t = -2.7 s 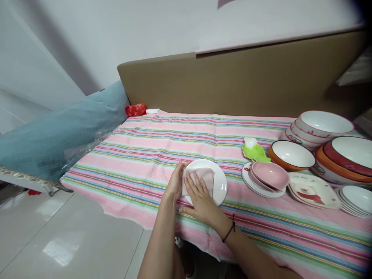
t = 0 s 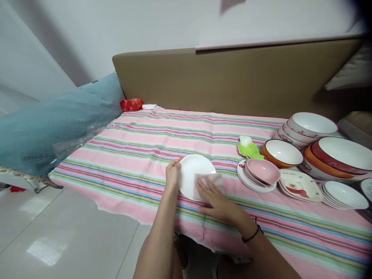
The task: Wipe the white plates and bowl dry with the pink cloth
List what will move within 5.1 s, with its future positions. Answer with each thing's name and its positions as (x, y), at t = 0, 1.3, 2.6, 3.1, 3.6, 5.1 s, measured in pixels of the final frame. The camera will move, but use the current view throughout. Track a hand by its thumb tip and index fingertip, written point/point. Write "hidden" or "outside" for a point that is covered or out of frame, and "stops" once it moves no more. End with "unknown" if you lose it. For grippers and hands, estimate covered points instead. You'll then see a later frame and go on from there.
plain white plate: (196, 177) hidden (202, 181) stops
pale pink cloth: (209, 187) (199, 171) (210, 192) (209, 192) (213, 191) (205, 191)
right hand: (197, 207)/(195, 182) (190, 180)/(191, 165) unknown

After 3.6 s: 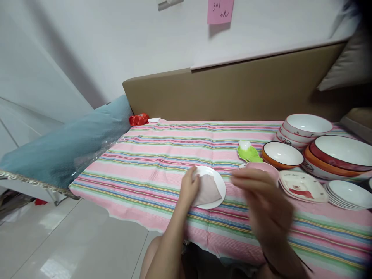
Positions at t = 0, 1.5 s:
left hand: (197, 176)/(198, 167) (184, 177)/(189, 174)
right hand: (226, 183)/(213, 177) (190, 215)/(197, 189)

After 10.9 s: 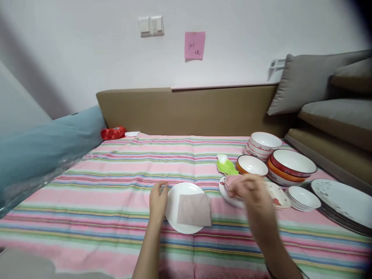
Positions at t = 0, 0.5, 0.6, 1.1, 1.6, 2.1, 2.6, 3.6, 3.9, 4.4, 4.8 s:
plain white plate: (187, 208) (189, 208) (188, 209) (189, 210) (188, 210) (188, 211) (188, 210) (187, 205) (182, 192) (176, 187) (184, 194)
pale pink cloth: (194, 210) (197, 216) (201, 212) (207, 217) (196, 225) (180, 217) (190, 199) (208, 215) (192, 204) (195, 197) (212, 196)
left hand: (167, 185)/(168, 184) (169, 199)/(173, 194) (168, 200)/(174, 194) (167, 196)/(174, 197) (166, 204)/(174, 196) (166, 192)/(172, 197) (170, 188)/(172, 197) (171, 197)/(173, 193) (177, 191)/(176, 188) (161, 183)/(168, 183) (166, 181)/(172, 179)

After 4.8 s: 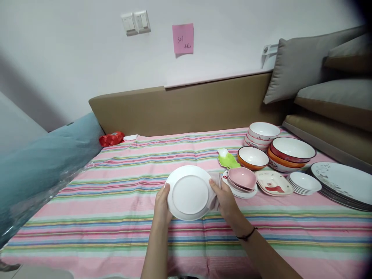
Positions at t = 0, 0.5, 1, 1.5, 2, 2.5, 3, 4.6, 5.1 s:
plain white plate: (189, 193) (190, 191) (193, 195) (194, 198) (191, 193) (180, 189) (191, 183) (144, 183) (168, 176)
pale pink cloth: (216, 191) (192, 184) (198, 182) (196, 181) (186, 205) (198, 185) (189, 196) (194, 208) (199, 202)
left hand: (170, 182)/(176, 179) (175, 185)/(182, 184) (186, 189)/(190, 192) (178, 186)/(191, 187) (168, 187)/(186, 185) (156, 188)/(167, 180) (168, 185)/(179, 179) (123, 200)/(128, 185) (145, 188)/(151, 175)
right hand: (210, 177)/(206, 177) (196, 197)/(184, 178) (196, 192)/(190, 171) (195, 192)/(186, 175) (186, 221)/(170, 205) (198, 193)/(193, 174) (190, 210)/(175, 192) (197, 188)/(189, 193) (209, 183)/(206, 179)

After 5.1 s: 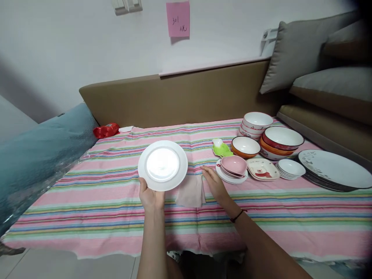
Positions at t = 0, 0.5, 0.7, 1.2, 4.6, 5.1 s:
plain white plate: (163, 165) (270, 206) (320, 238) outside (347, 168) (347, 168)
left hand: (140, 177)/(146, 164) (269, 235)/(275, 217) (300, 261)/(351, 269) (352, 254)/(329, 232) unknown
right hand: (202, 170)/(199, 167) (301, 202)/(249, 180) (350, 236)/(306, 213) outside unknown

